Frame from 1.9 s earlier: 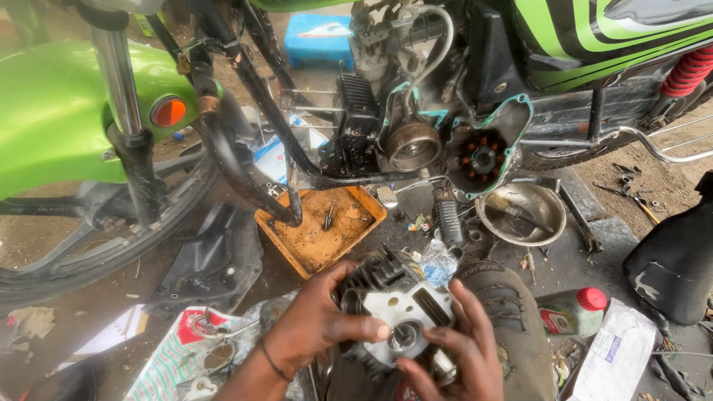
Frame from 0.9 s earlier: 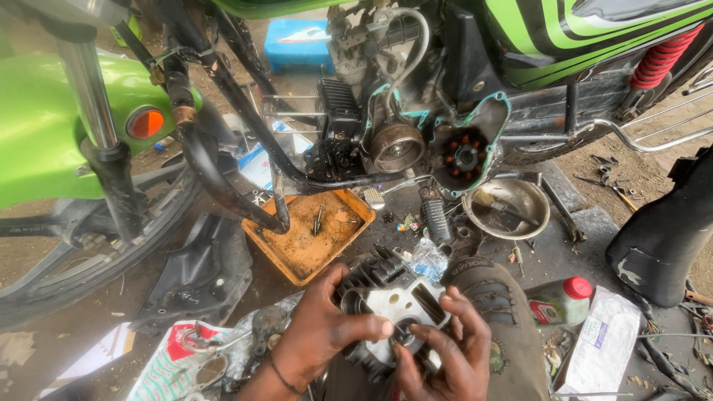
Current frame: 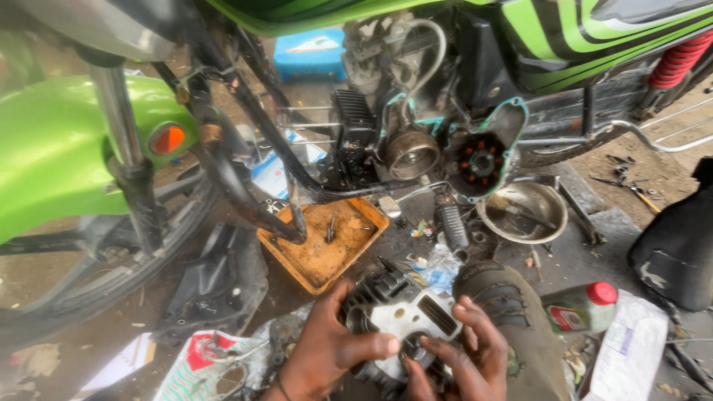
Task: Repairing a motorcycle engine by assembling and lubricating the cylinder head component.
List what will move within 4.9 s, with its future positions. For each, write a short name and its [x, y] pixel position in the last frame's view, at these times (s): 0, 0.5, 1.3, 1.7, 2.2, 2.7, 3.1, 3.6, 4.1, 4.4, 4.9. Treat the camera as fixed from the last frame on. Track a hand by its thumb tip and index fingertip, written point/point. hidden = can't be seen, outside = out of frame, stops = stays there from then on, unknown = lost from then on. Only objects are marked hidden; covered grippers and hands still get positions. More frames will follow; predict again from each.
finned metal cylinder head: [401, 325] [379, 319] [361, 312] [356, 310] [362, 314] [375, 324] [382, 325] [381, 330] [384, 328] [381, 335] [379, 335]
thin steel engine valve: [414, 345] [390, 344] [421, 383] [374, 337] [377, 336] [392, 349] [395, 350] [395, 351] [399, 360] [396, 361] [393, 360]
left hand: [391, 337]/[383, 288] [357, 335]/[360, 292] [323, 315]/[344, 281] [321, 319]/[339, 283] [332, 324]/[334, 279] [368, 351]/[348, 301] [369, 352]/[357, 300] [369, 355]/[349, 304] [380, 363]/[333, 294] [376, 365]/[360, 307] [373, 362]/[356, 302]
right hand: [407, 355]/[423, 344] [379, 355]/[399, 344] [468, 400]/[448, 387] [386, 362]/[390, 336] [389, 367]/[397, 339] [390, 361]/[409, 290] [385, 389]/[413, 353] [412, 361]/[427, 296] [400, 352]/[425, 295] [417, 381]/[421, 302] [418, 381]/[416, 293]

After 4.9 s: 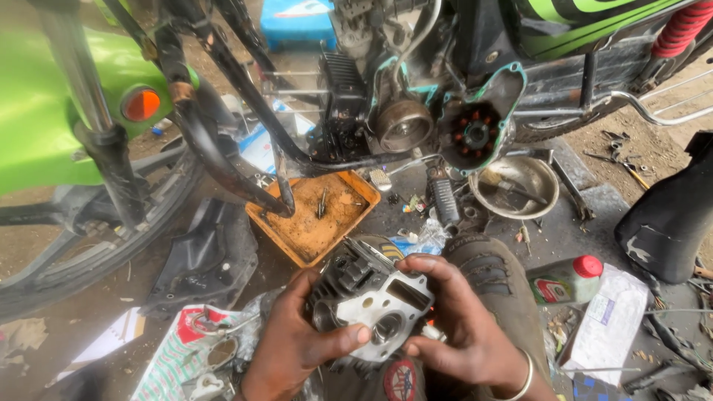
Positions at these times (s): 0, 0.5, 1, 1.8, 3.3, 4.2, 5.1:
finned metal cylinder head: [371, 304] [372, 305] [373, 307] [374, 303] [336, 281] [368, 289] [410, 291]
thin steel engine valve: [385, 329] [387, 332] [388, 335] [392, 336] [341, 303] [389, 311] [430, 306]
left hand: [364, 331]/[348, 273] [365, 338]/[345, 293] [364, 338]/[351, 286] [364, 337]/[353, 275] [298, 298]/[319, 269] [361, 310]/[323, 268] [396, 320]/[376, 276]
right hand: [411, 350]/[410, 262] [419, 348]/[415, 264] [407, 355]/[418, 258] [386, 359]/[423, 326] [344, 344]/[349, 316] [383, 305]/[421, 268] [434, 353]/[448, 305]

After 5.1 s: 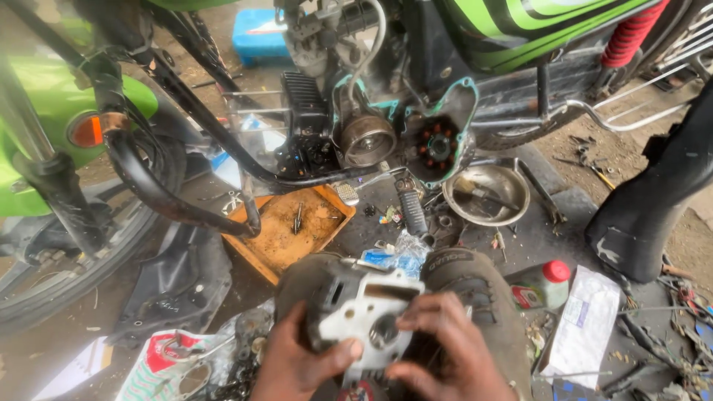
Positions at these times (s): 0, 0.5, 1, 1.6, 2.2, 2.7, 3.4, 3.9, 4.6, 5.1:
finned metal cylinder head: [368, 313] [362, 319] [361, 325] [363, 324] [367, 323] [366, 321] [369, 318] [370, 316] [383, 320] [385, 320]
thin steel engine valve: [385, 329] [374, 351] [380, 355] [378, 354] hidden hidden [385, 337] [386, 333] [395, 345] [404, 344]
left hand: [354, 344]/[338, 297] [340, 366]/[317, 309] [350, 368]/[338, 307] [347, 371]/[333, 306] [347, 363]/[327, 305] [350, 356]/[325, 304] [353, 348]/[342, 305] [353, 347]/[348, 302] [357, 332]/[354, 300] [360, 334]/[360, 291]
right hand: [390, 378]/[403, 327] [385, 369]/[429, 333] outside/[401, 316] [391, 386]/[385, 299] [381, 349]/[386, 282] [381, 345]/[381, 285] [393, 377]/[392, 309] [417, 374]/[421, 349] [415, 379]/[423, 356] [414, 380]/[423, 355]

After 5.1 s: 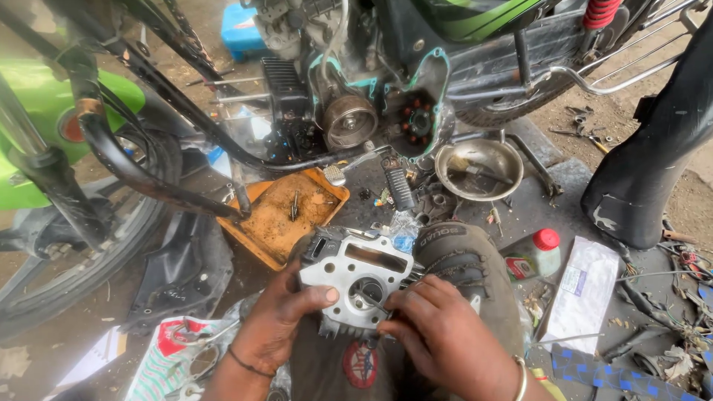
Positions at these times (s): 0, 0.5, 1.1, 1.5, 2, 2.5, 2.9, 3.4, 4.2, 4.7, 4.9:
thin steel engine valve: [372, 301] [368, 291] [367, 294] [368, 298] [370, 305] [369, 312] [369, 317] [363, 315] [370, 311] stops
left hand: [331, 295]/[336, 258] [331, 293]/[333, 257] [332, 304]/[327, 260] [337, 302]/[318, 258] [343, 307]/[336, 264] [341, 315]/[330, 262] [342, 321]/[341, 271] [338, 316]/[336, 270] [345, 314]/[338, 264] [344, 317]/[342, 266] [344, 320]/[343, 269]
right hand: [382, 333]/[391, 309] [380, 324]/[397, 254] [389, 326]/[372, 239] [366, 299]/[386, 249] [389, 331]/[396, 250] [372, 313]/[394, 250] [384, 340]/[382, 257] [381, 337]/[378, 254] [378, 329]/[384, 250] [387, 335]/[385, 253] [374, 333]/[402, 250]

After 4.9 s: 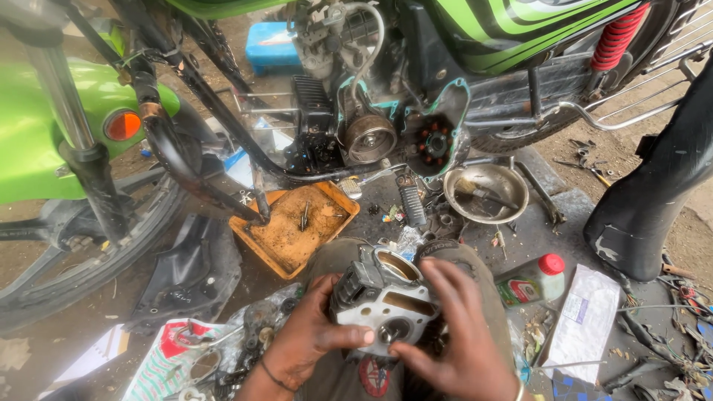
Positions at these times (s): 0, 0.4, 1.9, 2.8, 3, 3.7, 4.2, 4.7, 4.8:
finned metal cylinder head: [384, 303] [388, 299] [393, 289] [394, 289] [400, 283] [395, 298] [400, 294] [403, 306] [402, 312]
thin steel engine valve: [393, 331] [397, 326] [407, 309] [403, 304] [408, 293] [402, 316] [405, 318] [525, 353] [514, 332]
left hand: [369, 333]/[365, 284] [371, 322]/[363, 277] [379, 301]/[371, 262] [379, 301]/[347, 253] [381, 306]/[342, 260] [367, 304]/[369, 272] [369, 302]/[366, 264] [371, 316]/[369, 280] [373, 327]/[368, 284]
right hand: [395, 348]/[428, 270] [391, 341]/[406, 317] [411, 336]/[422, 322] [411, 301]/[401, 243] [426, 294]/[419, 239] [401, 331]/[425, 267] [414, 342]/[427, 327] [536, 367]/[534, 363] [530, 355]/[526, 352]

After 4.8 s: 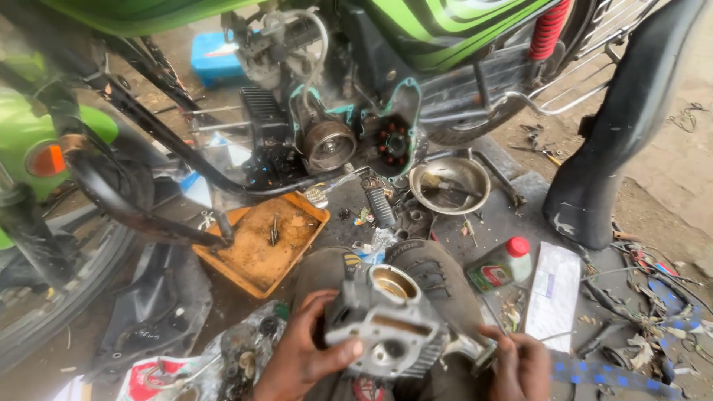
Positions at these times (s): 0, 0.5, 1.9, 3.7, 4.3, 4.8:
finned metal cylinder head: [384, 323] [397, 349] [430, 324] [404, 275] stops
thin steel engine valve: [496, 323] [519, 284] hidden hidden hidden hidden
left hand: [355, 347]/[346, 300] [370, 353]/[359, 311] [416, 305]/[407, 264] unknown
right hand: [513, 344]/[509, 341] [526, 310]/[535, 289] [422, 350]/[435, 323] [513, 274]/[516, 253] unknown

